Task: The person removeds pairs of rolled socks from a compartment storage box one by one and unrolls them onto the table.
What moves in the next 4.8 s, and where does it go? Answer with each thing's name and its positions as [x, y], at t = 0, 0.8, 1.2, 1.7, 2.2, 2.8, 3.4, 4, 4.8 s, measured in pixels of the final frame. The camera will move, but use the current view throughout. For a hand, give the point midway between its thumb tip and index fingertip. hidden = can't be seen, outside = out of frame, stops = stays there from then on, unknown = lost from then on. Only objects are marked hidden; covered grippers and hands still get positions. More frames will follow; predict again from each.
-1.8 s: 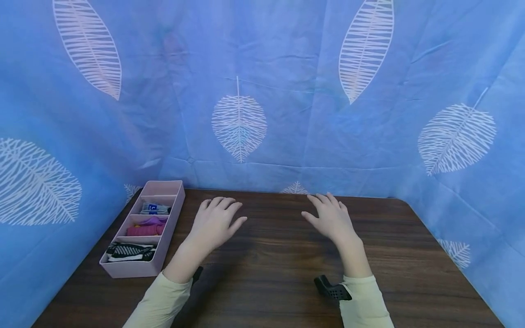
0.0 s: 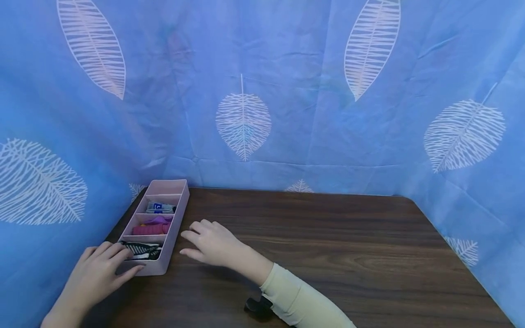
black and white striped sock: [141, 248] [141, 248] [135, 248] [134, 248] [131, 242] [131, 229] [144, 219] [179, 218] [244, 223]
black and white striped sock: [144, 253] [144, 253] [137, 253] [136, 253] [133, 248] [133, 242] [143, 238] [179, 235] [245, 238]
left hand: [142, 266] [137, 266] [137, 265] [137, 264] [135, 263] [133, 260] [134, 252] [134, 249] [137, 248]
right hand: [187, 243] [151, 252] [151, 254] [152, 255] [152, 247] [153, 233] [166, 221] [201, 221] [260, 223]

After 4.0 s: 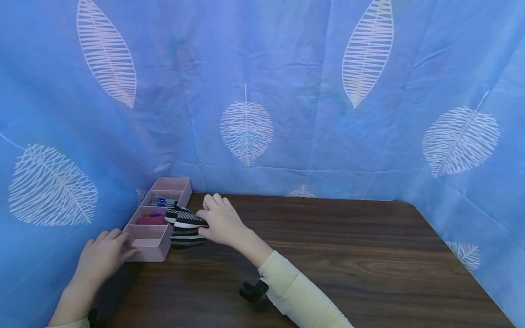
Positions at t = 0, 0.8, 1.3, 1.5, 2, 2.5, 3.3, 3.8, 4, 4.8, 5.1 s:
black and white striped sock: [185, 219] [247, 224] [268, 241] [273, 247] [281, 259] [284, 263] [285, 258] [288, 250] [287, 247] stops
black and white striped sock: [185, 234] [248, 239] [269, 248] [274, 254] [277, 255] [278, 255] [280, 261] [289, 259] [293, 257] [295, 256] [298, 251]
left hand: [141, 251] [144, 249] [162, 239] [172, 238] [202, 237] [230, 239] [268, 249] [286, 281] [292, 285] [303, 286] [303, 289]
right hand: [205, 223] [262, 225] [284, 237] [288, 241] [295, 250] [298, 253] [291, 261] [300, 256] [301, 250] [296, 242] [295, 231]

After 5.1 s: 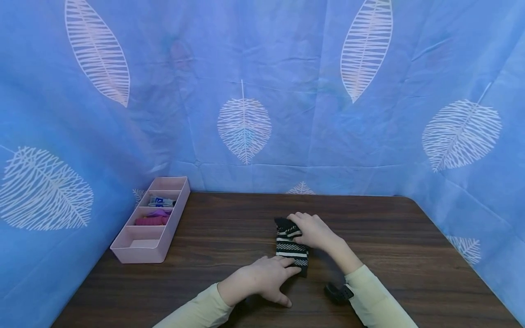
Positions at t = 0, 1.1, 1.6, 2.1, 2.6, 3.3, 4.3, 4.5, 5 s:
black and white striped sock: [290, 243] [287, 251] [286, 247] [286, 243] [286, 243] [286, 241] [282, 238] [283, 234] [285, 227]
black and white striped sock: [299, 250] [301, 253] [301, 250] [300, 245] [301, 245] [301, 243] [294, 244] [293, 242] [288, 241]
left hand: [304, 288] [296, 308] [295, 312] [294, 312] [294, 312] [294, 311] [286, 295] [277, 281] [263, 249]
right hand: [296, 229] [296, 231] [296, 223] [296, 213] [295, 216] [300, 203] [304, 213] [311, 216] [325, 233]

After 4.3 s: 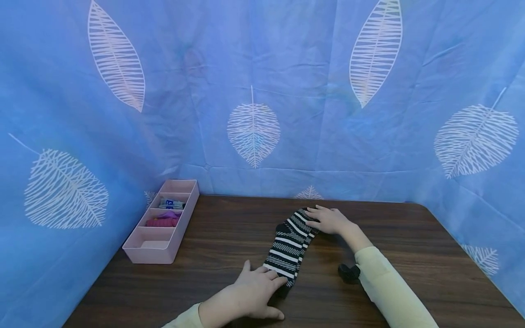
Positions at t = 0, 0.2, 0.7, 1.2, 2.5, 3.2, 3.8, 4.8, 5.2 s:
black and white striped sock: [290, 241] [290, 238] [293, 231] [301, 237] [309, 247] [337, 248] [377, 254] [420, 258] [442, 262]
black and white striped sock: [302, 248] [300, 246] [295, 245] [299, 250] [290, 248] [316, 248] [362, 257] [406, 259] [426, 263]
left hand: [293, 299] [284, 285] [271, 252] [279, 229] unknown
right hand: [311, 218] [319, 220] [333, 238] [337, 266] [306, 298] [335, 302] [386, 310] [433, 300] [463, 306]

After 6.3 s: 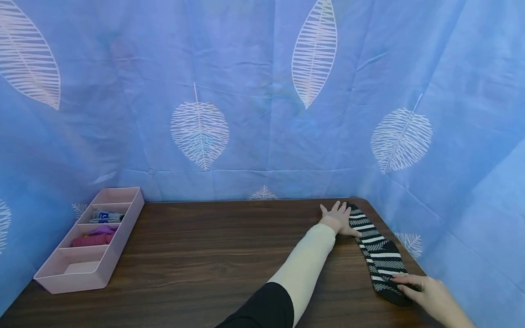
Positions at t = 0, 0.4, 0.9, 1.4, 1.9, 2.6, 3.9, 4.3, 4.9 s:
black and white striped sock: [381, 248] [375, 243] [367, 230] [355, 225] [333, 243] [336, 250] [332, 248] stops
left hand: [363, 221] [363, 211] [359, 194] [344, 191] [329, 208] [322, 223] [296, 210] [260, 221] [184, 248]
right hand: [401, 283] [401, 263] [398, 255] [378, 258] [355, 272] [339, 295] [325, 278] [311, 264] [276, 256]

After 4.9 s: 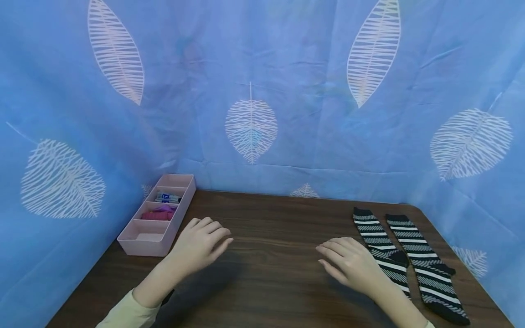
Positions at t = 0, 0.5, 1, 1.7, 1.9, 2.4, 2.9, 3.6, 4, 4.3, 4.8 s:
left hand: [237, 237] [189, 240] [165, 240] stops
right hand: [324, 255] [291, 252] [253, 249] [215, 238] [207, 234] [190, 216] [176, 214] [177, 214] [177, 214] [174, 214] [172, 217]

